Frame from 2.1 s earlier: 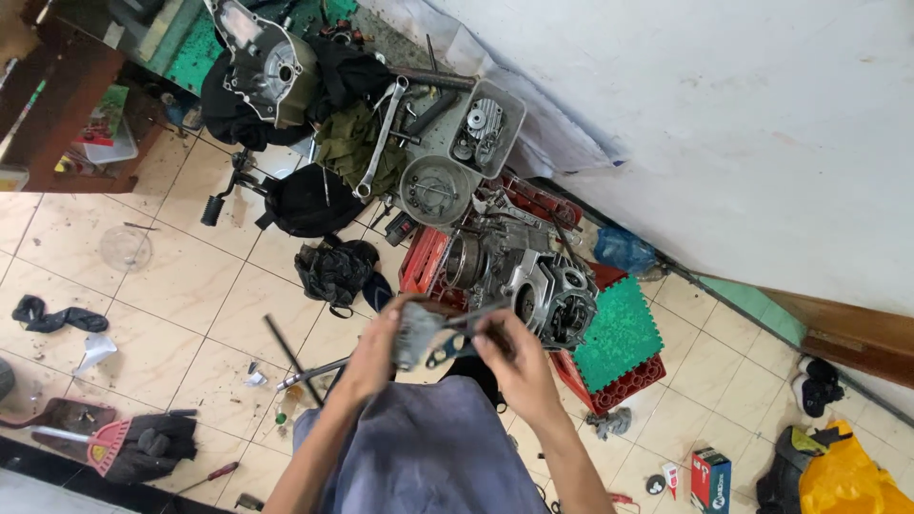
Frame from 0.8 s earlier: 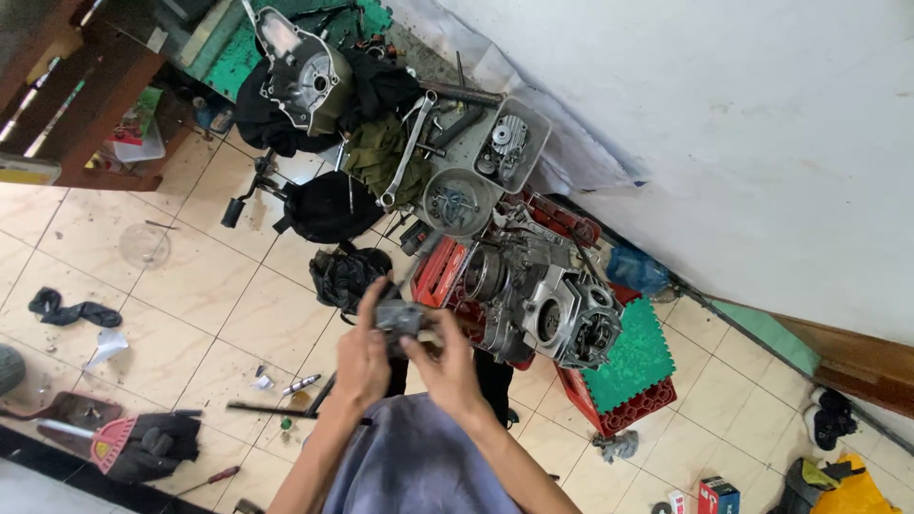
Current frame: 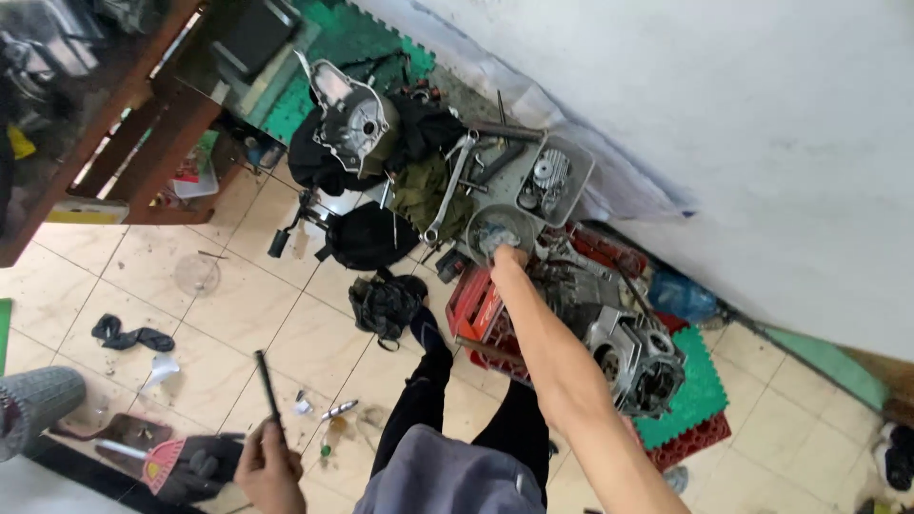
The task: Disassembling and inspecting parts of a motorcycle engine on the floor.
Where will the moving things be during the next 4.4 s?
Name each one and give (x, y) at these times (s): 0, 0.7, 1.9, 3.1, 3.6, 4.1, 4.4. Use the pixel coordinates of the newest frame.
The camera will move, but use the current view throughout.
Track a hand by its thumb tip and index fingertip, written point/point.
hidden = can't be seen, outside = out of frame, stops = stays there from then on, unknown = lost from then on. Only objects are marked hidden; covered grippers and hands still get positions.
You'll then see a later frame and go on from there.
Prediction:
black T-handle socket wrench: (271, 407) (502, 357) (780, 441) (818, 410) (776, 404) (735, 370) (729, 358)
left hand: (271, 426)/(278, 418) (460, 369)/(457, 352) (629, 385)/(602, 359) (622, 373)/(592, 357) (598, 364)/(595, 347) (580, 365)/(582, 349) (584, 360)/(582, 349)
right hand: (496, 234)/(503, 236) (439, 400)/(436, 374) (734, 456)/(721, 461) (747, 424)/(743, 436) (704, 427)/(700, 432) (663, 377)/(649, 364) (660, 383)/(647, 369)

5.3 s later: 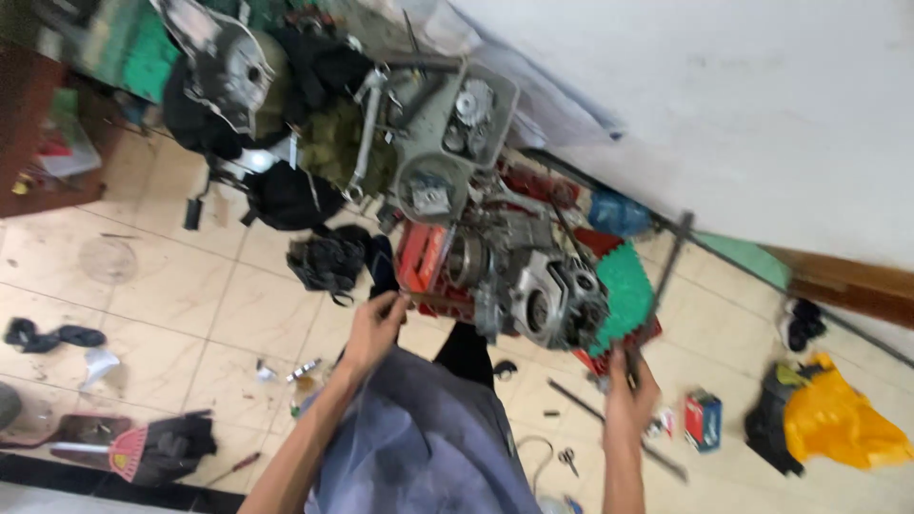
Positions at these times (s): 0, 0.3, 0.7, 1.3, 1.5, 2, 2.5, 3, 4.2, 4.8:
black T-handle socket wrench: (653, 311) (623, 324) (372, 225) (361, 132) (370, 120) (369, 117) (378, 118) stops
long black cam chain guide: (566, 231) (566, 231) (566, 231) (566, 231) (566, 231) (566, 231) (566, 231) (594, 240) (627, 224) (581, 230)
left hand: (405, 300)/(406, 307) (467, 351)/(469, 323) (373, 250)/(368, 251) (351, 166)/(337, 173) (351, 172)/(336, 175) (355, 183)/(333, 167) (366, 280)/(357, 284) (346, 292)/(343, 291) (402, 298)/(398, 277) (343, 315)/(341, 312)
right hand: (619, 352)/(613, 351) (546, 369)/(535, 358) (470, 300)/(472, 275) (511, 389)/(507, 381) (512, 390)/(510, 380) (567, 379)/(564, 370) (632, 275)/(631, 270) (603, 253)/(600, 263) (631, 259)/(617, 257) (584, 244)/(577, 245)

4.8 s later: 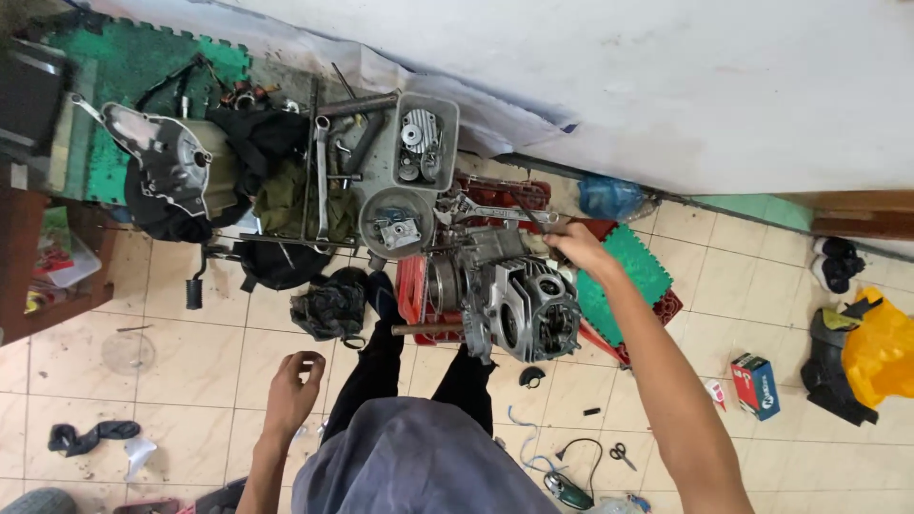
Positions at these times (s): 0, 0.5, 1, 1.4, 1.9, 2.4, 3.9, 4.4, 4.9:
black T-handle socket wrench: (308, 167) (308, 167) (308, 167) (294, 165) (300, 162) (300, 180) (382, 398) (393, 409) (400, 390)
left hand: (321, 360)/(320, 357) (347, 349)/(345, 343) (316, 267)/(300, 253) (300, 239)/(287, 246) (316, 232)/(289, 205) (299, 267)/(295, 252) (352, 358)/(327, 364) (355, 367)/(333, 372) (352, 361)/(330, 361)
right hand: (546, 238)/(542, 240) (532, 241)/(537, 233) (567, 350)/(561, 354) (492, 448)/(488, 443) (498, 407)/(492, 402) (512, 412)/(507, 408) (484, 435)/(480, 432) (486, 429)/(480, 424) (493, 430)/(487, 426)

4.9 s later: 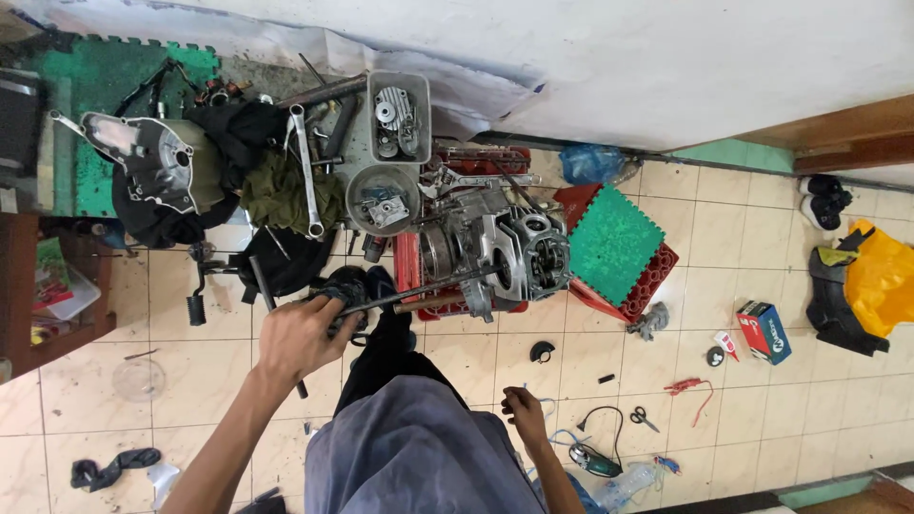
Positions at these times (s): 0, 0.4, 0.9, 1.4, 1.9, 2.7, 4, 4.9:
black T-handle socket wrench: (396, 297) (398, 296) (399, 297) (392, 294) (377, 302) (372, 279) hidden (380, 290)
left hand: (355, 317)/(334, 320) (355, 319)/(336, 320) (360, 316)/(338, 319) (344, 311)/(336, 305) (200, 277)/(205, 231) (274, 305)/(293, 313) (291, 317)/(283, 318) (285, 319)/(293, 344)
right hand: (509, 393)/(502, 390) (511, 389)/(503, 386) (474, 343)/(473, 335) (425, 296)/(434, 280) (430, 295)/(437, 281) (430, 286)/(438, 270) (154, 295)/(133, 268) (425, 316)/(427, 309)

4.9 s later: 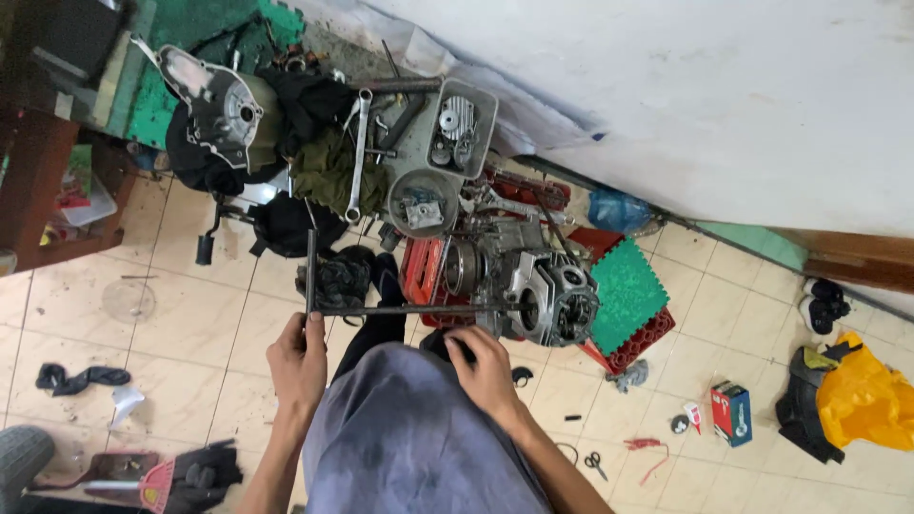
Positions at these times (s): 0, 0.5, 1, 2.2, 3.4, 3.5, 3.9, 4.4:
black T-handle socket wrench: (414, 310) (415, 316) (414, 318) (392, 341) (369, 309) (375, 271) (442, 162) (425, 160)
left hand: (315, 315)/(315, 340) (318, 321)/(327, 332) (309, 335)/(321, 342) (288, 383)/(290, 383) unknown
right hand: (450, 344)/(452, 337) (402, 373)/(401, 366) (404, 370)/(404, 359) (298, 411)/(297, 400) (390, 305)/(389, 301) (382, 270)/(383, 265) (409, 337)/(401, 332) (454, 374)/(446, 371)

